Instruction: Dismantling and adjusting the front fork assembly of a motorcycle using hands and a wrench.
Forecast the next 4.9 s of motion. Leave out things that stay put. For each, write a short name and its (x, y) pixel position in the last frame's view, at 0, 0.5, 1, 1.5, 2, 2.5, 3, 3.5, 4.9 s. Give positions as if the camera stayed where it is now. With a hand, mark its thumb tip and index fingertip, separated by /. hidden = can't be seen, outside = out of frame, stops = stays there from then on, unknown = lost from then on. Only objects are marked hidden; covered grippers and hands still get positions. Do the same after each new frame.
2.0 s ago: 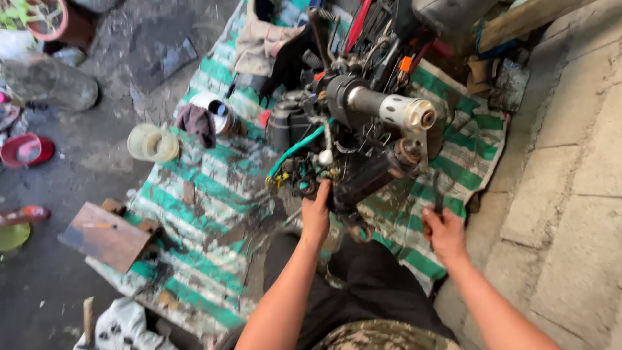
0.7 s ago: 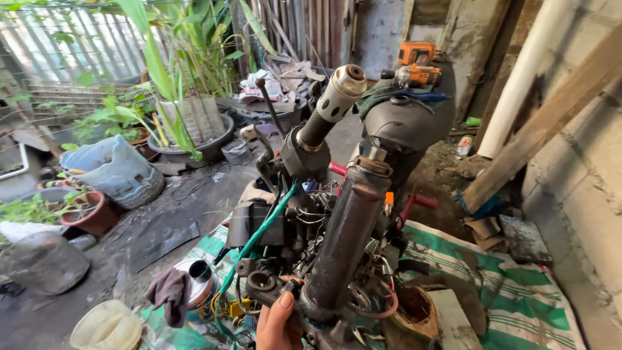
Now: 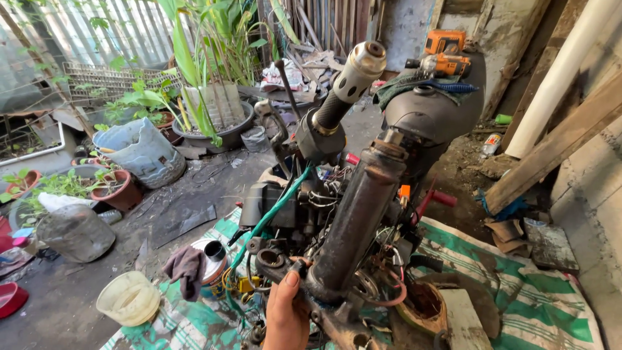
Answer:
hook spanner wrench with red handle: hidden outside outside outside outside outside outside outside (565, 271)
black lower triple clamp with steering stem: (323, 303) (318, 332) (314, 348) outside (299, 349) outside outside outside (318, 285)
left hand: (292, 277)/(308, 263) (282, 299)/(304, 282) (274, 318)/(296, 312) (266, 328)/(289, 316) (262, 323)/(285, 299) (263, 328)/(280, 303) (270, 330)/(289, 304) (269, 325)/(287, 305) (293, 237)/(310, 247)

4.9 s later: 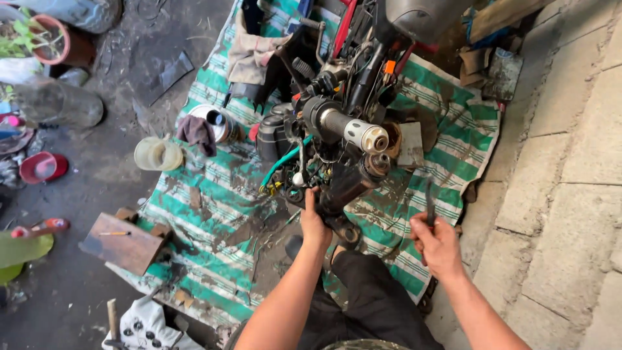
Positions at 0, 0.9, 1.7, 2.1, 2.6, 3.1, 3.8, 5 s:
hook spanner wrench with red handle: (430, 211) (416, 208) (404, 201) (406, 196) (409, 191) (411, 189) (409, 189) hidden
black lower triple clamp with steering stem: (328, 214) (330, 222) (331, 223) (332, 223) (333, 225) (334, 227) (337, 231) (330, 235)
rusty steering stem ring nut: (377, 165) (377, 165) (377, 165) (377, 165) (377, 165) (386, 174) (382, 183) (380, 198)
left hand: (310, 192)/(317, 188) (322, 198)/(320, 201) (327, 196)/(325, 201) (328, 198)/(326, 203) (326, 200)/(325, 206) (326, 202)/(326, 207) (327, 207)/(326, 211) (319, 220)/(317, 219)
right hand: (414, 221)/(414, 221) (423, 219)/(411, 205) (409, 210)/(403, 202) (410, 206)/(404, 201) (416, 197)/(410, 196) (415, 194)/(408, 191) (412, 192)/(404, 187) (398, 188)/(394, 185)

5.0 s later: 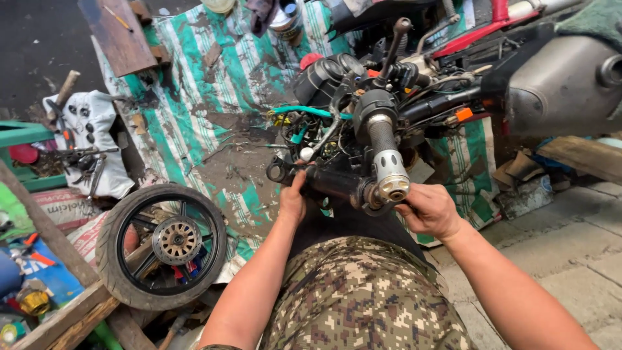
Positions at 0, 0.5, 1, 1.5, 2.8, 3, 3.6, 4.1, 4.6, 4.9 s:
hook spanner wrench with red handle: hidden (405, 204) (371, 227) (371, 222) (381, 216) (383, 215) (380, 217) (381, 215) (384, 220) (388, 220)
black lower triple clamp with steering stem: (305, 181) (298, 178) (296, 168) (309, 171) (307, 172) (305, 172) (304, 176) (309, 177) (310, 180) (311, 182)
rusty steering stem ring nut: (375, 197) (378, 195) (386, 184) (386, 184) (386, 184) (386, 184) (381, 191) (385, 191) (391, 196) (395, 199)
left hand: (308, 163)/(306, 160) (285, 139)/(302, 160) (310, 146)/(307, 161) (324, 147)/(310, 163) (315, 147)/(310, 152) (317, 149)/(308, 158) (318, 158)/(305, 160) (319, 163)/(306, 163) (315, 167)/(301, 169) (316, 168)/(302, 170)
right hand: (394, 202)/(393, 197) (394, 202)/(396, 193) (368, 239)/(366, 230) (372, 231)/(362, 228) (378, 225)/(367, 220) (384, 224)/(372, 222) (382, 225)/(370, 232) (381, 223)/(372, 234) (378, 229)/(380, 242) (385, 228)/(389, 242)

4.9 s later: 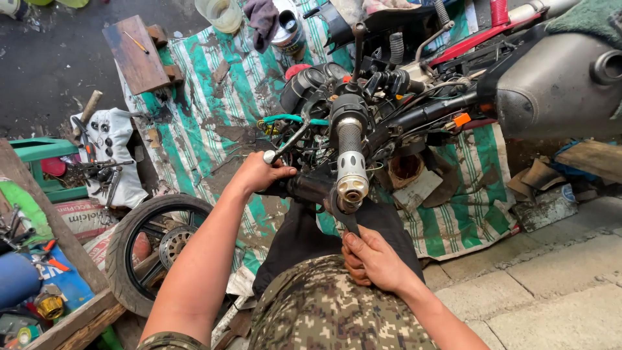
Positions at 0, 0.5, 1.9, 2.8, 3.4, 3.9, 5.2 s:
hook spanner wrench with red handle: (351, 225) (377, 214) (395, 270) (345, 222) (321, 217) (318, 227) (328, 228)
black lower triple clamp with steering stem: (288, 186) (285, 184) (316, 185) (306, 193) (275, 183) (275, 185) (279, 188)
left hand: (293, 171)/(280, 174) (261, 145)/(278, 157) (311, 150)/(315, 153) (323, 161)/(308, 155) (279, 157)/(275, 159) (275, 142)/(275, 156) (273, 154)/(277, 162)
right hand: (347, 233)/(351, 247) (380, 243)/(388, 240) (387, 269)/(380, 263) (343, 213)/(335, 216) (315, 211)/(307, 210) (318, 216)/(306, 216) (325, 217)/(316, 217)

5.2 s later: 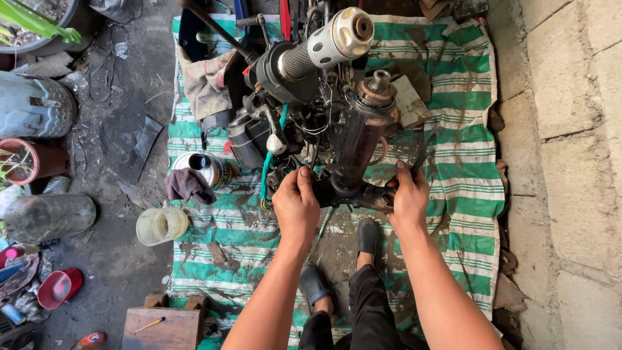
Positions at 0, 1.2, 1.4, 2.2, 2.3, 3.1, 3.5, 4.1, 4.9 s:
hook spanner wrench with red handle: (419, 161) (382, 163) (375, 159) (371, 163) (374, 165) (407, 160) (410, 157) (413, 158) (444, 101)
black lower triple clamp with steering stem: (345, 193) (333, 205) (331, 205) (336, 206) (338, 207) (349, 203) (351, 200) (350, 198) (346, 190)
left hand: (298, 171)/(312, 177) (302, 209)/(304, 198) (304, 211)/(303, 197) (314, 221)/(309, 200) (314, 220)/(310, 200) (314, 210)/(320, 188) (318, 206)/(325, 185) (319, 206)/(326, 185) (312, 205)/(326, 194)
right hand: (404, 161)/(399, 172) (380, 158)/(382, 168) (376, 156)/(378, 167) (375, 154)/(373, 161) (378, 157)/(376, 163) (393, 166)/(398, 178) (396, 161)/(399, 173) (395, 163)/(399, 176) (414, 135)/(414, 141)

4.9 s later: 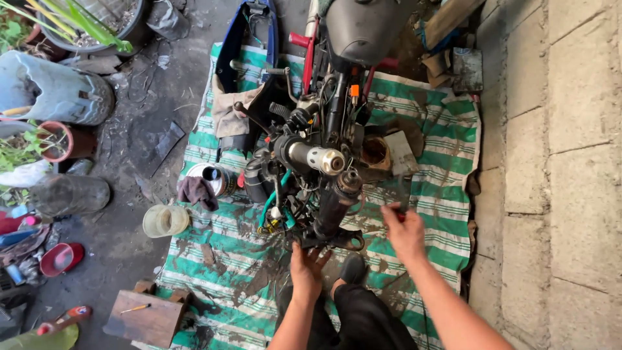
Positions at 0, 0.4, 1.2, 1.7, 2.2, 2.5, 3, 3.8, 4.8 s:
hook spanner wrench with red handle: (401, 206) (385, 157) (382, 137) (386, 139) (388, 138) (394, 128) (397, 8) (404, 21) (404, 21)
black lower triple clamp with steering stem: (324, 238) (334, 233) (342, 224) (346, 225) (343, 229) (345, 227) (348, 235) (348, 229) (348, 229)
rusty steering stem ring nut: (349, 184) (366, 178) (382, 170) (386, 173) (386, 174) (383, 180) (376, 201) (387, 174) (393, 169)
left hand: (294, 245)/(307, 237) (326, 221)/(325, 213) (335, 212)/(331, 210) (337, 212)/(333, 210) (338, 214)/(333, 211) (338, 215)/(334, 213) (337, 219)/(333, 215) (341, 213)/(336, 210) (342, 213)/(338, 210)
right hand: (385, 211)/(384, 215) (368, 193)/(376, 167) (369, 183)/(368, 162) (377, 182)/(377, 161) (380, 185)/(381, 160) (390, 164)/(384, 139) (403, 20)/(399, 12) (382, 183)/(392, 170) (399, 187)/(372, 170)

